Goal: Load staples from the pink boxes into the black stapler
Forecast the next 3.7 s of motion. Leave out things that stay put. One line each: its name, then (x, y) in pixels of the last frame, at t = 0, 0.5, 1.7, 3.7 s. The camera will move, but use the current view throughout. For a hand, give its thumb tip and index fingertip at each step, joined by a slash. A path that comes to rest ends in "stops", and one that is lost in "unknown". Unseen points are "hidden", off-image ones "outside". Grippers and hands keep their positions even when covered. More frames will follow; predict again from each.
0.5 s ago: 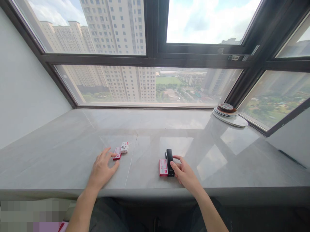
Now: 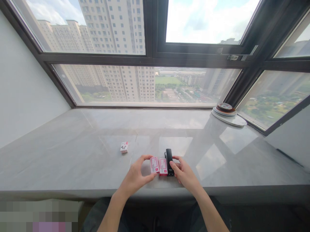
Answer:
pink staple box: (155, 165) (164, 165) stops
small white staple box: (124, 147) (124, 147) (135, 153) (205, 147)
black stapler: (170, 162) (170, 162) (170, 162) (217, 153)
left hand: (154, 173)/(153, 159) (166, 177)/(165, 155) (138, 150)/(136, 149) (189, 146)/(178, 136)
right hand: (172, 162)/(171, 159) (172, 162)/(171, 159) (173, 162)/(171, 160) (223, 165)/(223, 153)

